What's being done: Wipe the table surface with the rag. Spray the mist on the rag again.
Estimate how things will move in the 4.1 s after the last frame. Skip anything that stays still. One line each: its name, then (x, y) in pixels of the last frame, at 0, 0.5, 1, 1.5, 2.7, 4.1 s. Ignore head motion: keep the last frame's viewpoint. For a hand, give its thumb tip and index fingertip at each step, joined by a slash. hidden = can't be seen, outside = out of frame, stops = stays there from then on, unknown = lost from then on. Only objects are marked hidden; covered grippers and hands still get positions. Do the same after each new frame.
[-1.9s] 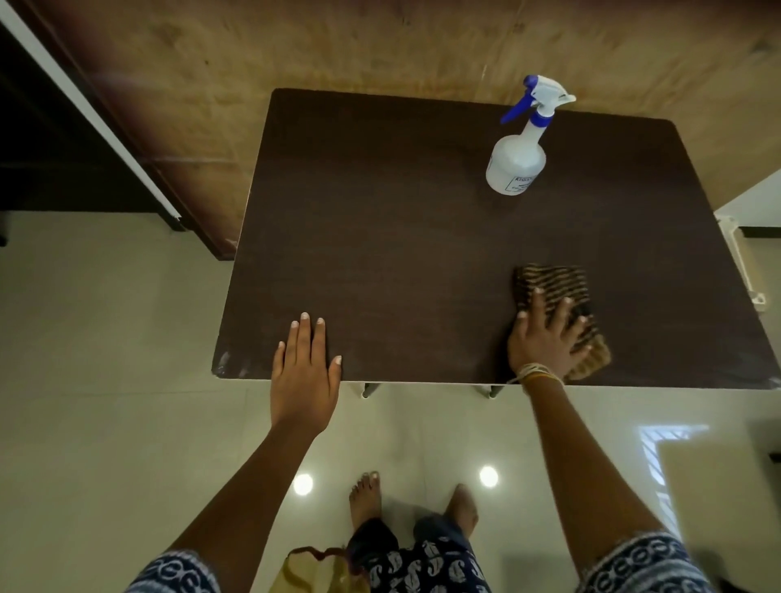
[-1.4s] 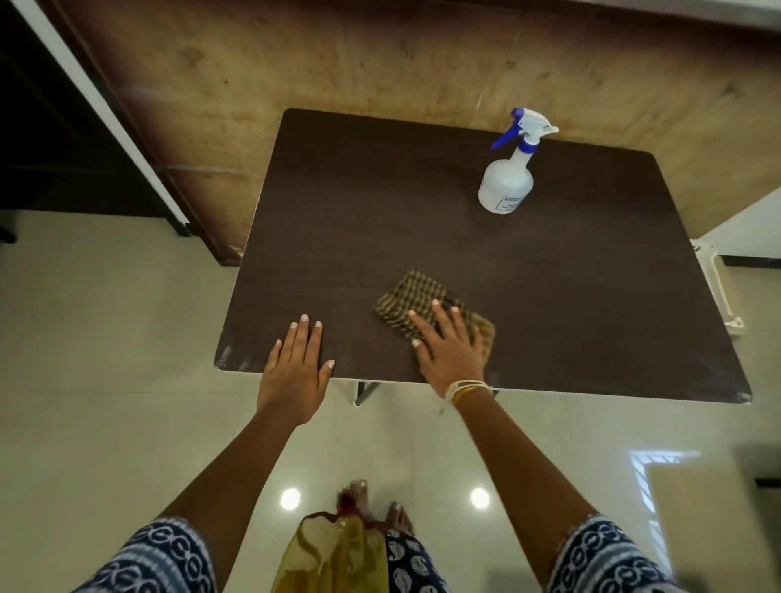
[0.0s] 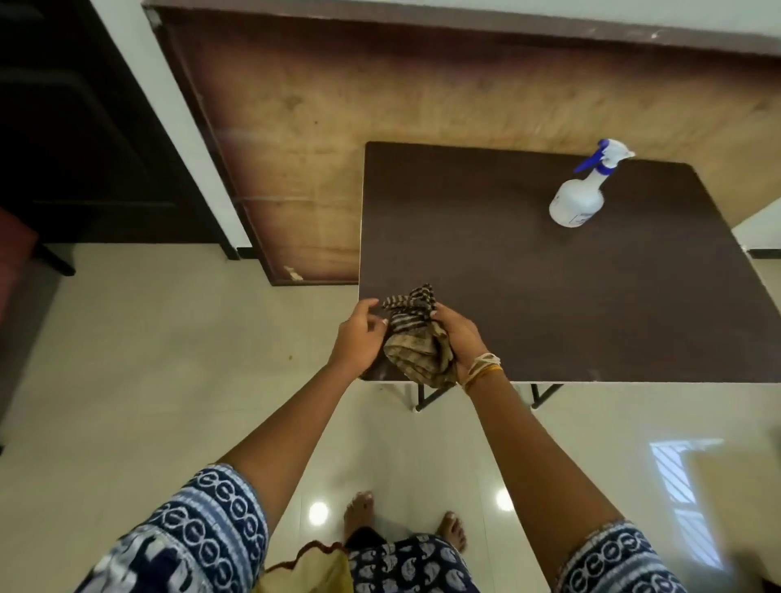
brown and black checked rag: (416, 336) (488, 287) (548, 221) (526, 195) (451, 201) (452, 203)
white spray bottle with blue trigger: (582, 192) (582, 192) (583, 195) (569, 205) (514, 305) (527, 273)
left hand: (384, 320)/(380, 306) (493, 259)/(492, 265) (541, 208)/(542, 201) (519, 192)/(522, 179) (441, 184)/(444, 183) (442, 185)/(447, 189)
right hand: (430, 312)/(417, 309) (499, 263)/(494, 263) (598, 195)/(611, 194) (579, 184)/(582, 177) (496, 280)/(488, 268) (500, 194)/(495, 215)

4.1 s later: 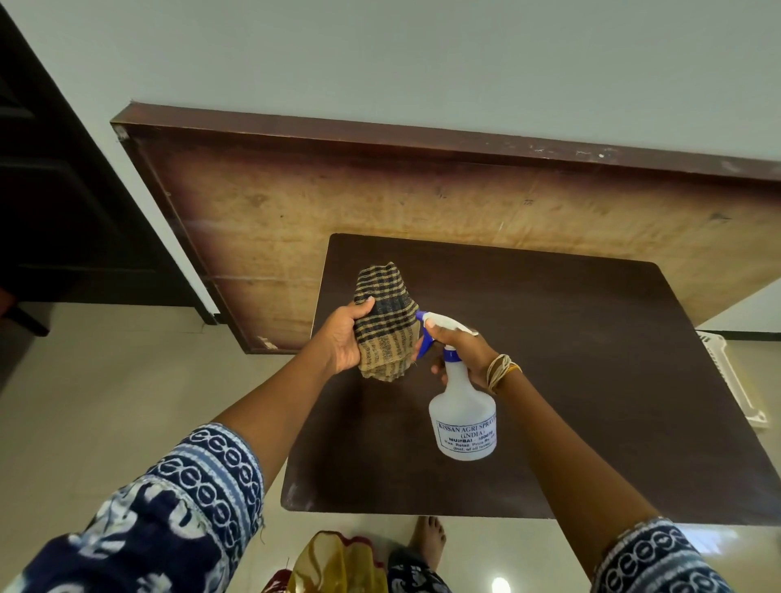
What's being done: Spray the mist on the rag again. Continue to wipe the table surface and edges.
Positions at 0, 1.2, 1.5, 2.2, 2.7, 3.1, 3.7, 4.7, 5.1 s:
brown and black checked rag: (387, 322) (401, 314) (407, 315) (427, 392) (566, 460) (732, 473) (620, 470) (437, 470) (367, 477)
white spray bottle with blue trigger: (461, 401) (473, 319) (471, 305) stops
left hand: (375, 307)/(385, 305) (393, 300)/(399, 296) (400, 303)/(403, 300) (428, 385)/(431, 374) (500, 438)/(501, 424) (539, 514)/(536, 454) (536, 517)/(535, 458) (290, 468)/(294, 463) (289, 471)/(293, 473)
right hand: (426, 324)/(423, 344) (461, 281)/(465, 276) (463, 290)/(474, 281) (444, 372)/(433, 377) (576, 445)/(574, 442) (712, 483)/(722, 480) (605, 488)/(612, 465) (415, 492)/(434, 467) (367, 513)/(374, 474)

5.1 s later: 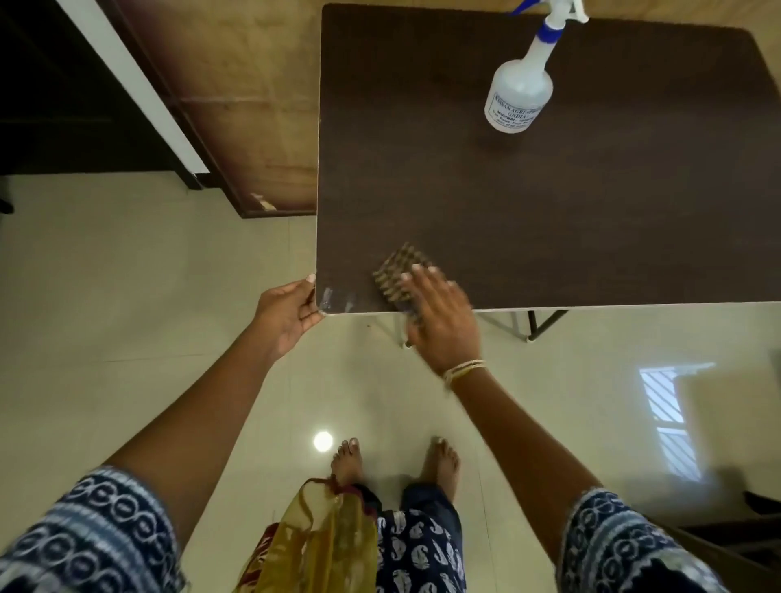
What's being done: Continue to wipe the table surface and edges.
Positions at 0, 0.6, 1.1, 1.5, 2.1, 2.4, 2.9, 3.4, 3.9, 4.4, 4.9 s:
brown and black checked rag: (408, 279) (332, 281) (411, 305) (316, 308) (317, 312) (320, 259) (323, 257) (326, 258) (321, 177) (351, 305) (358, 309)
left hand: (318, 279)/(323, 282) (311, 284)/(323, 286) (311, 285)/(321, 292) (277, 278)/(318, 301) (258, 299)/(321, 312) (254, 303)/(319, 313) (293, 307)/(321, 305) (322, 304)/(331, 293) (323, 310)/(331, 297) (287, 288)/(321, 295) (317, 300)/(325, 298)
right hand: (412, 314)/(415, 276) (316, 316)/(328, 277) (427, 324)/(402, 296) (339, 327)/(312, 308) (326, 314)/(315, 302) (324, 253)/(315, 241) (324, 251)/(318, 239) (299, 270)/(319, 262) (299, 182)/(319, 177) (343, 329)/(327, 311) (338, 328)/(331, 314)

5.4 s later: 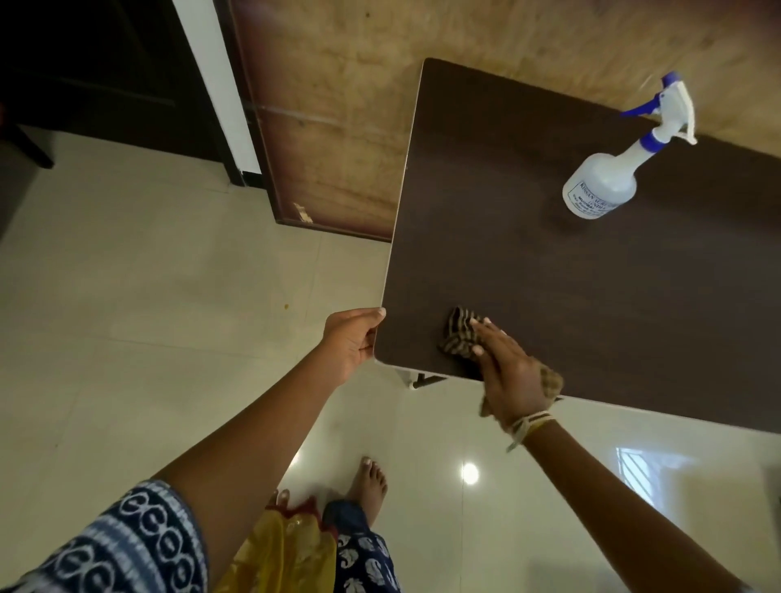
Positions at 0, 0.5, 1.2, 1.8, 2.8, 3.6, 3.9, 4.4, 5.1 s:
brown and black checked rag: (483, 348) (421, 249) (426, 174) (431, 144) (444, 71) (518, 154) (477, 227) (556, 331) (599, 358)
left hand: (385, 312)/(385, 312) (369, 273)/(395, 286) (395, 223)/(399, 227) (417, 176)/(410, 172) (416, 147)/(417, 156) (400, 184)/(405, 187) (405, 225)/(392, 206) (405, 272)/(399, 241) (447, 324)/(469, 292)
right hand: (476, 347)/(473, 325) (396, 228)/(399, 225) (396, 178)/(403, 181) (402, 149)/(405, 159) (419, 70)/(421, 64) (489, 142)/(501, 129) (445, 232)/(452, 205) (529, 294)/(555, 284) (575, 345)/(572, 340)

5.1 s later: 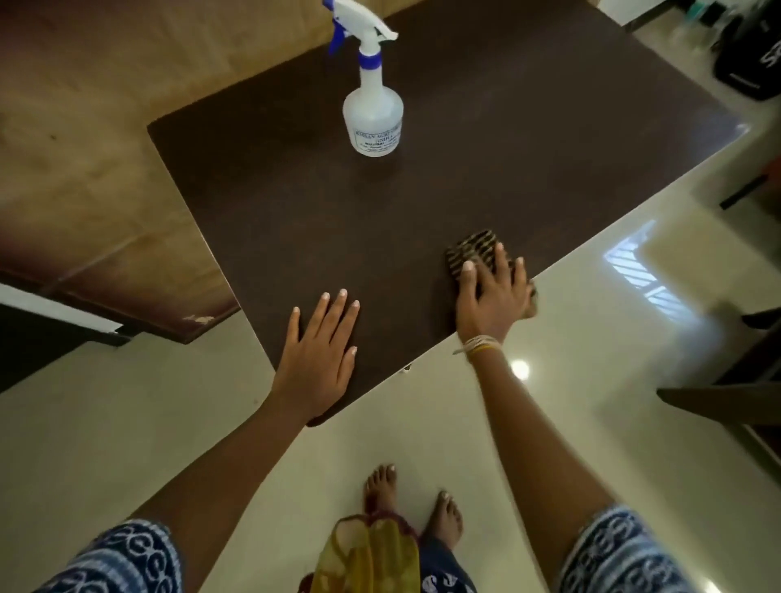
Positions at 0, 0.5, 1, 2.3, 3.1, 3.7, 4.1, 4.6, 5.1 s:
brown and black checked rag: (486, 267) (536, 248) (557, 234) (727, 127) (729, 127) (727, 121) (716, 144) (714, 115) (697, 98)
left hand: (350, 345)/(347, 302) (384, 328)/(392, 282) (450, 293)/(458, 257) (602, 181)/(596, 156) (642, 151)/(626, 142) (677, 135)/(660, 123) (675, 136)/(656, 127) (669, 133)/(649, 107) (665, 132)/(645, 107)
right hand: (458, 274)/(459, 267) (546, 245)/(571, 251) (572, 222)/(584, 250) (715, 132)/(741, 128) (749, 111)/(721, 132) (733, 119)/(730, 111) (733, 113)/(711, 135) (699, 119)/(681, 106) (705, 101)/(689, 87)

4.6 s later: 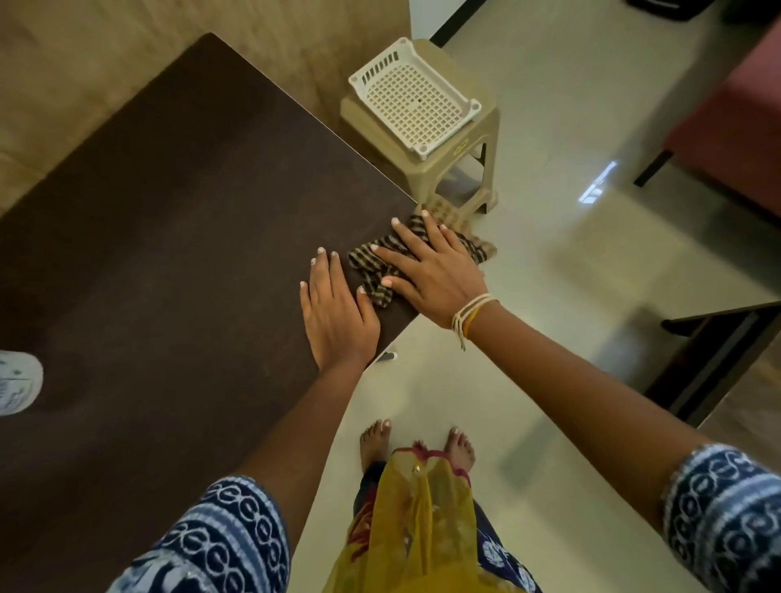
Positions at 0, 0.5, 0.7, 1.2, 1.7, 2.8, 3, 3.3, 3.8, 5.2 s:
brown and black checked rag: (415, 251) (398, 224) (426, 258) (348, 175) (389, 211) (366, 183) (338, 159) (266, 100) (203, 48) (202, 77)
left hand: (358, 292)/(332, 259) (356, 290)/(329, 257) (355, 289)/(329, 256) (360, 289)/(333, 258) (322, 197)/(300, 174) (300, 170)/(287, 158) (293, 158)/(277, 145) (297, 159)/(274, 141) (296, 154)/(271, 136) (297, 151)/(271, 136)
right hand: (385, 271)/(378, 241) (400, 233)/(393, 205) (427, 269)/(417, 236) (346, 189)/(348, 153) (390, 223)/(386, 187) (374, 189)/(350, 171) (342, 160)/(322, 145) (274, 104)/(258, 93) (203, 45)/(200, 35) (203, 93)/(182, 79)

